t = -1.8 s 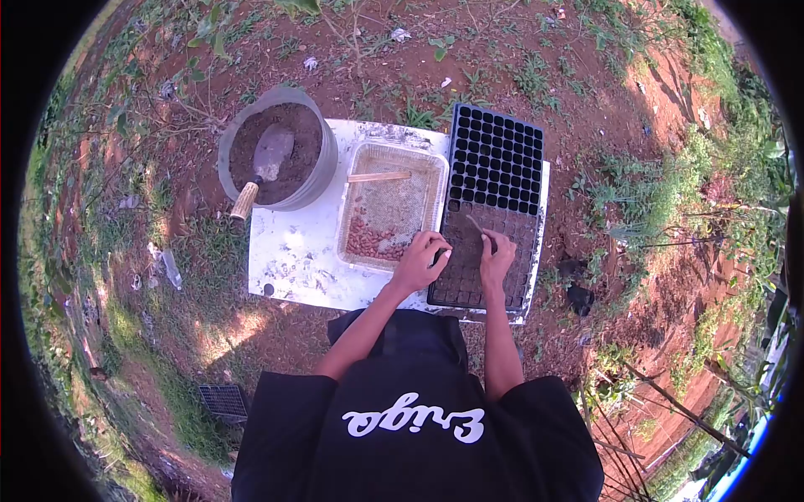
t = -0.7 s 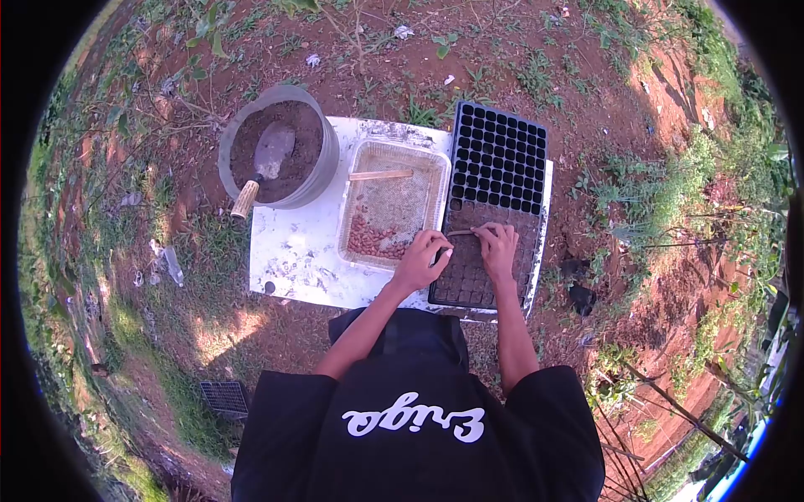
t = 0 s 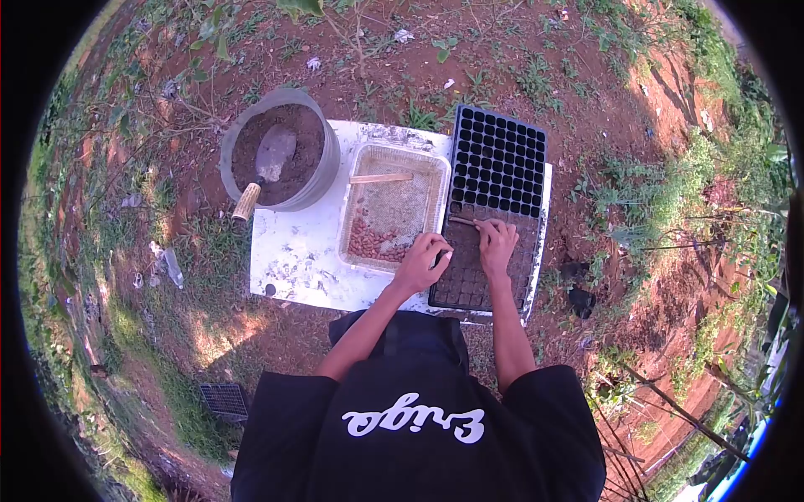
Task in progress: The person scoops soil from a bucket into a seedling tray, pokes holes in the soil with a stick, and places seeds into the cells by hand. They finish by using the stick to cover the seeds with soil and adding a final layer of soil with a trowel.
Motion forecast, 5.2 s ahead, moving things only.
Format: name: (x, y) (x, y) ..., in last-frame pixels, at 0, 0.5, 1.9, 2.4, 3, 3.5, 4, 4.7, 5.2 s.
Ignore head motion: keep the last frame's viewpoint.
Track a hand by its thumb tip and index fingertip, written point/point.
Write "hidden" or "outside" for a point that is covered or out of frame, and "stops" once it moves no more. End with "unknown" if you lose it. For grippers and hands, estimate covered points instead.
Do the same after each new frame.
right hand: (482, 227)/(478, 223) (483, 229)/(481, 223) (465, 233)/(472, 226) (465, 235)/(470, 227) (458, 241)/(464, 233) (482, 233)/(481, 224) (484, 216)/(479, 210) (457, 228)/(463, 210) (457, 218)/(460, 206)

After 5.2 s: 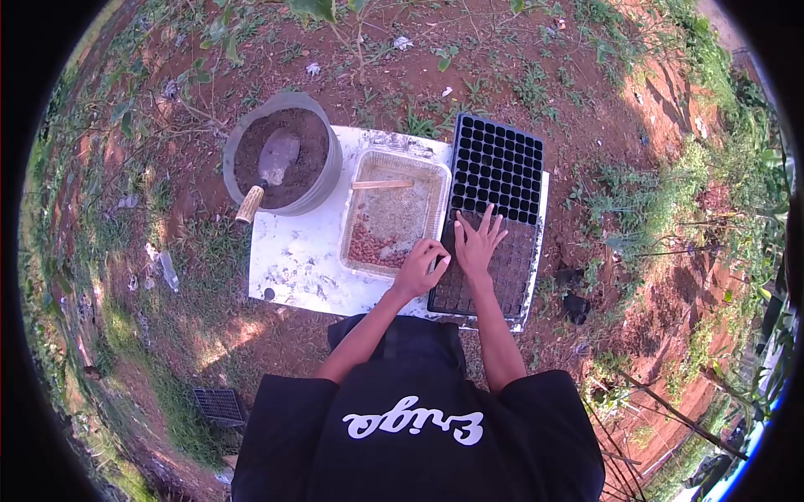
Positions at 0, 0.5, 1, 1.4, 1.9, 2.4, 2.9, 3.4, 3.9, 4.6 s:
small brown twig: hidden hidden (487, 228) (474, 229) (466, 225) (462, 225) (463, 226) (458, 223) (461, 236) (470, 218)
right hand: (457, 224)/(460, 213) (454, 230)/(457, 215) (489, 240)/(492, 230) (470, 240)/(475, 233) (465, 238)/(470, 231) (461, 238)/(466, 231) (463, 237)/(467, 230) (461, 235)/(463, 227) (473, 243)/(470, 237) (478, 225)/(475, 219)

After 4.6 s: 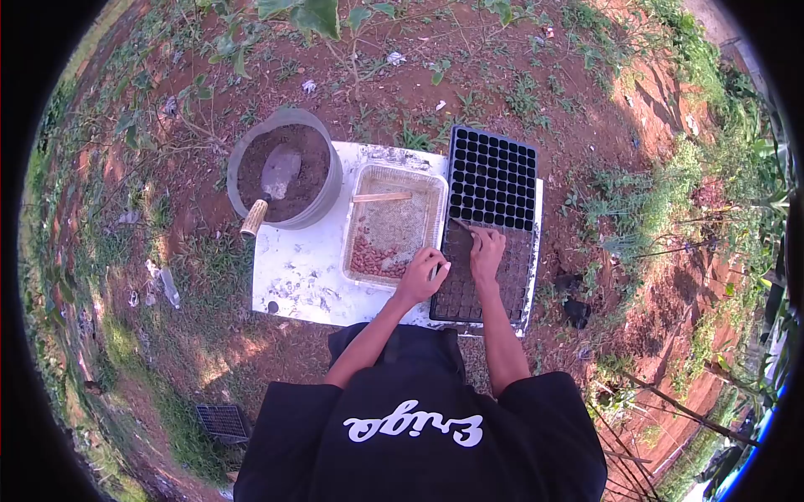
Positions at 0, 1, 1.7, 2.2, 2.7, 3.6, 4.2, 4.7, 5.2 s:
small brown twig: (467, 227) (466, 244) (459, 247) (460, 241) (461, 227) stops
left hand: (447, 267)/(444, 265) (421, 264)/(416, 260) (418, 274)/(413, 266) stops
right hand: (476, 234)/(473, 228) (460, 255)/(466, 250) (473, 257)/(473, 250) (471, 248)/(467, 243) (474, 234)/(471, 230) (463, 249)/(464, 240) (469, 241)/(466, 230) (475, 241)/(471, 230) (467, 243)/(466, 234)

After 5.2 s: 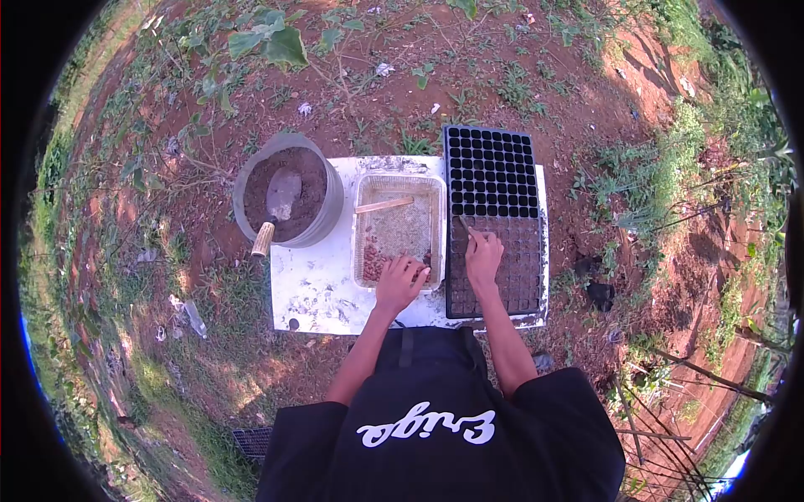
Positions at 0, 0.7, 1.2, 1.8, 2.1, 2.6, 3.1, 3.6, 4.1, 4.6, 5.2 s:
small brown twig: (466, 227) (461, 230) (461, 231) (467, 241) (465, 230) (467, 225) (485, 231) (484, 236) (478, 241) (496, 239) hidden
left hand: (426, 271)/(420, 268) (425, 272)/(420, 268) (425, 273)/(419, 269) (427, 273)/(419, 270) (426, 273)/(419, 270) (426, 272)/(420, 269) (464, 257)/(457, 232) (470, 251)/(461, 224) (471, 256)/(470, 228) (474, 256)/(478, 229) (458, 270)/(445, 233)
right hand: (472, 238)/(471, 229) (464, 240)/(464, 232) (466, 242)/(465, 233) (481, 249)/(475, 241) (480, 234)/(474, 227) (480, 234)/(473, 227) (492, 240)/(490, 231) (488, 250)/(490, 240) (481, 253)/(483, 243) (498, 253)/(501, 243) (468, 248)/(469, 227)

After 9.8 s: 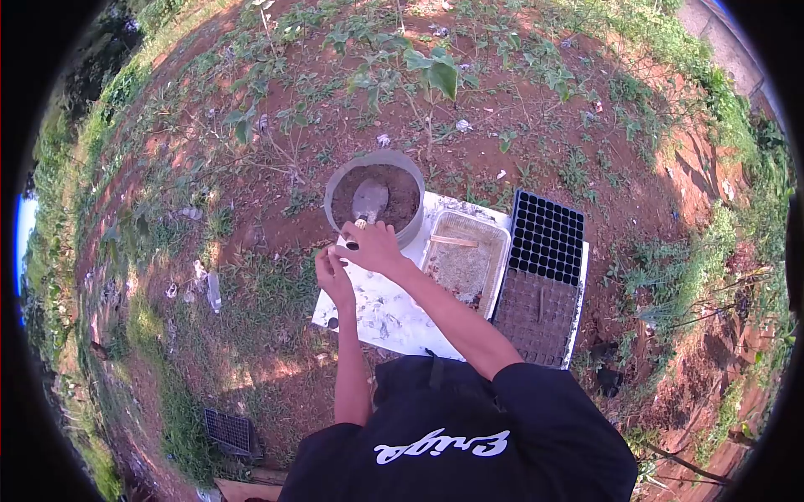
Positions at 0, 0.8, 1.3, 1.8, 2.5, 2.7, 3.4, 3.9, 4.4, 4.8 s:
metal trowel with wooden handle: (366, 213) (396, 211) (407, 180) (404, 167) (407, 190) (406, 191) (416, 193) (518, 239) (541, 295) (538, 295)
left hand: (331, 250)/(333, 245) (368, 196)/(362, 188) (360, 190)/(353, 183) (361, 189)/(354, 183) (362, 189)/(355, 183) (361, 189)/(355, 183) (354, 188)/(352, 182) (368, 192)/(361, 188) (376, 195)/(361, 189) (376, 195)/(361, 188)
right hand: (339, 247)/(349, 236) (401, 220)/(417, 214) (404, 197)/(416, 184) (407, 181)/(413, 169) (406, 198)/(412, 190) (406, 199)/(411, 192) (433, 184)/(429, 189) (545, 248)/(537, 245) (559, 301)/(555, 298) (552, 301)/(549, 297)

